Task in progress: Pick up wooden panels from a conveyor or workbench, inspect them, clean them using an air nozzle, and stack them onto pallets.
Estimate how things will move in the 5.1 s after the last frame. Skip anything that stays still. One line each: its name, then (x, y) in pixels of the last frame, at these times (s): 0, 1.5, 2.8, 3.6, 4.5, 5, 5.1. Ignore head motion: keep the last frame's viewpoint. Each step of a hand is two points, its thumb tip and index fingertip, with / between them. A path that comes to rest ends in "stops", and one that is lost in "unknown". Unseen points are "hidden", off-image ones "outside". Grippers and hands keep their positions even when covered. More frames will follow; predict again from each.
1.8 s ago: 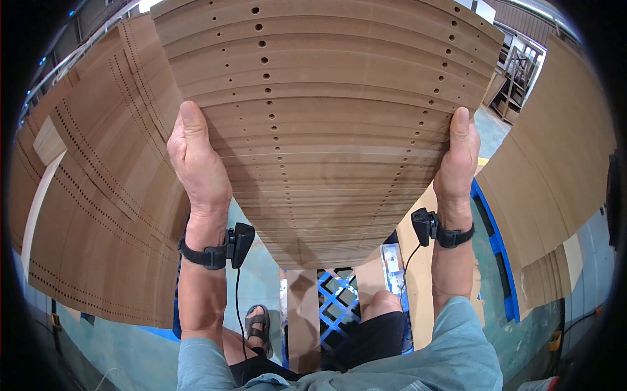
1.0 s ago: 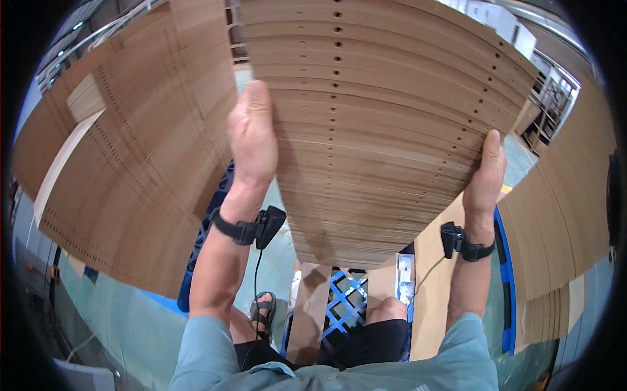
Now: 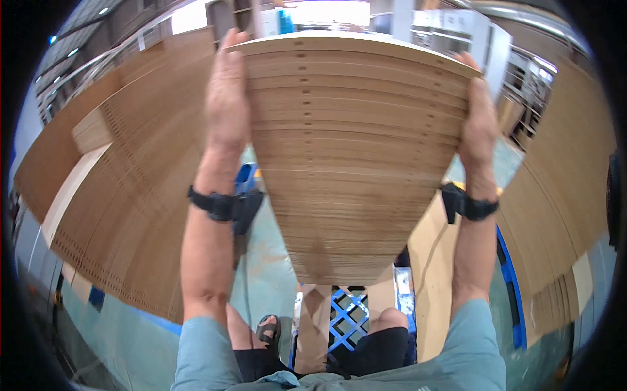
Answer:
left hand: (233, 54)/(237, 33) (212, 46)/(260, 38) (236, 82)/(252, 69) (237, 94)/(256, 86) (267, 157)/(263, 131) (264, 158)/(254, 132) (260, 155)/(246, 120)
right hand: (480, 82)/(466, 56) (487, 83)/(455, 72) (458, 107)/(456, 86) (451, 127)/(458, 103) (457, 149)/(444, 133) (470, 177)/(464, 166) (474, 166)/(476, 151)

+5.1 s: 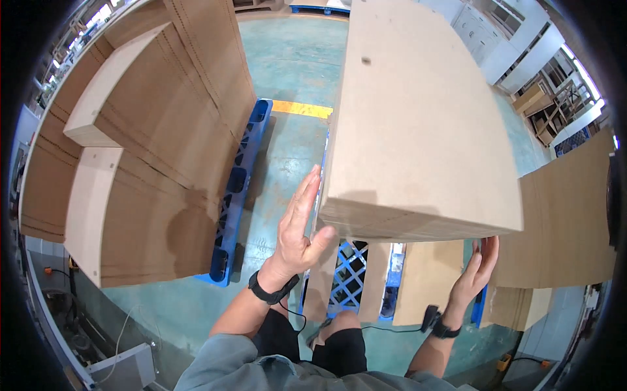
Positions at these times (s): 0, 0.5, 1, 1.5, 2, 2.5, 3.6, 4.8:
left hand: (332, 225)/(316, 178) (338, 248)/(338, 191) (301, 99)/(310, 100) (376, 24)/(361, 30) (367, 14)/(367, 29) (367, 12)/(343, 26) (349, 26)/(344, 46) (353, 16)/(369, 32)
right hand: (482, 250)/(492, 232) (442, 227)/(402, 231) (437, 236)/(416, 226) (432, 282)/(411, 276) (539, 42)/(554, 77) (455, 35)/(458, 50) (458, 48)/(445, 63) (457, 39)/(443, 58)

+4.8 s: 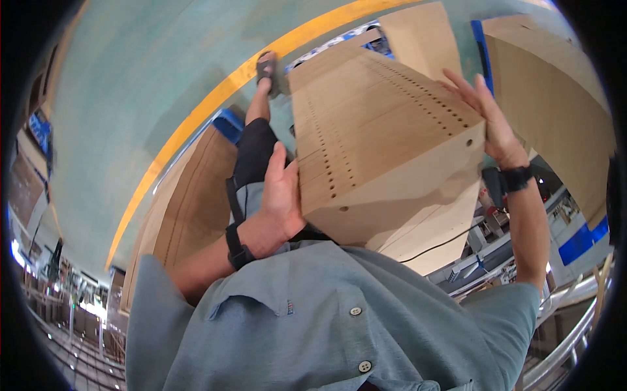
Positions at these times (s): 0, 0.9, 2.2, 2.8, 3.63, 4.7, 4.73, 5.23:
left hand: (280, 142)/(331, 148) (280, 136)/(324, 137) (300, 135)/(343, 115) (286, 233)/(300, 225) (299, 303)/(297, 298) (335, 325)/(331, 324) (333, 325)/(329, 324) (323, 325)/(320, 323)
right hand: (483, 76)/(445, 75) (470, 66)/(433, 69) (486, 69)/(450, 63) (458, 150)/(466, 119) (290, 270)/(282, 264) (336, 298)/(330, 296) (336, 297)/(331, 295) (326, 306)/(323, 303)

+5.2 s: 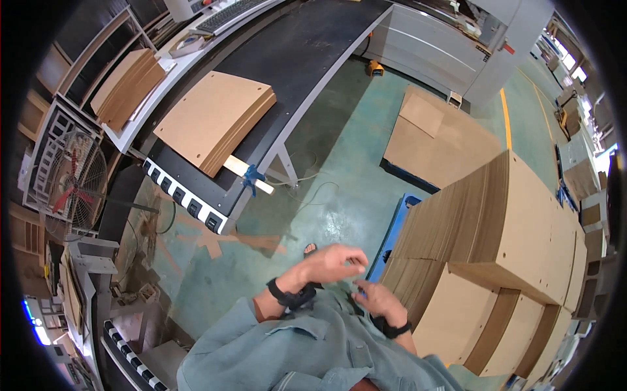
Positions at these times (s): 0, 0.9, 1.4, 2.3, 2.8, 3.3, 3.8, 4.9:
plain wooden panel: (421, 114) (421, 114) (421, 114) (420, 126) (413, 99) (418, 26) (388, 18) (382, 16)
left hand: (362, 272)/(364, 267) (390, 114)/(390, 116) (414, 74)/(415, 77) (398, 126)/(393, 128) (396, 92)/(391, 94) (391, 21)/(389, 23) (355, 11)/(354, 5) (356, 7)/(355, 5)
right hand: (355, 297)/(356, 285) (403, 147)/(402, 142) (431, 120)/(436, 117) (431, 145)/(440, 152) (428, 134)/(427, 133) (444, 48)/(444, 52) (409, 20)/(408, 22) (402, 19)/(401, 21)

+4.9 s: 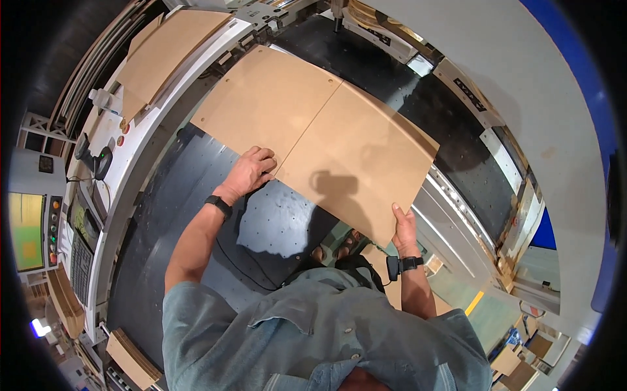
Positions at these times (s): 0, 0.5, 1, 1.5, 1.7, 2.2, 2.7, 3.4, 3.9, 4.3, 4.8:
plain wooden panel: (358, 161) (355, 159) (360, 145) (328, 126) (307, 94) (299, 63) (300, 66) (299, 59) (298, 62) (274, 72) (264, 88)
wooden panel with drilled holes: (266, 108) (263, 101) (225, 172) (198, 251) (195, 266) (194, 270) (195, 268) (197, 275) (198, 280) (201, 281) (208, 294)
left hand: (271, 177)/(272, 166) (286, 145)/(278, 120) (249, 213)/(230, 197) (224, 285)/(206, 278) (223, 296)/(207, 294) (222, 303)/(206, 302) (219, 296)/(204, 295) (229, 293)/(211, 294) (229, 290)/(212, 292) (232, 289)/(216, 292) (235, 330)/(238, 324)
right hand: (394, 205)/(392, 197) (391, 203)/(390, 197) (396, 186)/(395, 178) (334, 165)/(330, 143) (308, 127)/(303, 107) (298, 84)/(292, 69) (302, 106)/(300, 86) (311, 100)/(303, 90) (312, 98)/(307, 84) (298, 111)/(297, 90) (213, 242)/(204, 228)

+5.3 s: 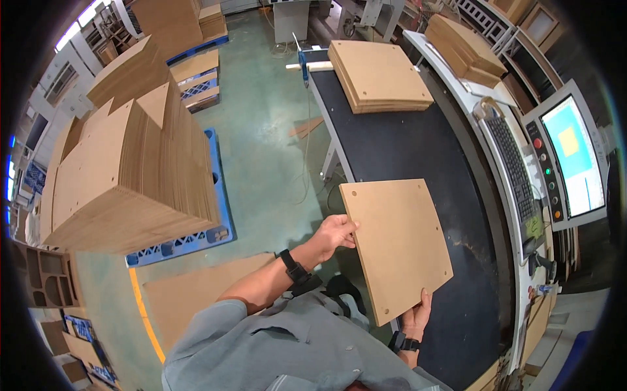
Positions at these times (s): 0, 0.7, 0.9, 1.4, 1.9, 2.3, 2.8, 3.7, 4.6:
wooden panel with drilled holes: (397, 244) (385, 87) (382, 81) (380, 78) (373, 66) stops
blue air nozzle gun: (303, 65) (303, 65) (303, 65) (303, 65) (304, 57) (336, 55) (405, 40) (441, 89) (322, 61)
left hand: (358, 221)/(363, 228) (358, 101)/(350, 111) (353, 85)/(341, 91) (350, 80)/(339, 88) (304, 49)/(307, 57) (306, 51)/(313, 57) (263, 104)/(263, 107) (243, 139)/(243, 142) (215, 142)/(214, 145)
right hand: (424, 289)/(428, 277) (412, 130)/(412, 130) (405, 108)/(406, 119) (403, 106)/(412, 121) (334, 87)/(336, 89) (329, 57)/(337, 61) (408, 41)/(416, 43) (440, 92)/(450, 95) (322, 64)/(329, 66)

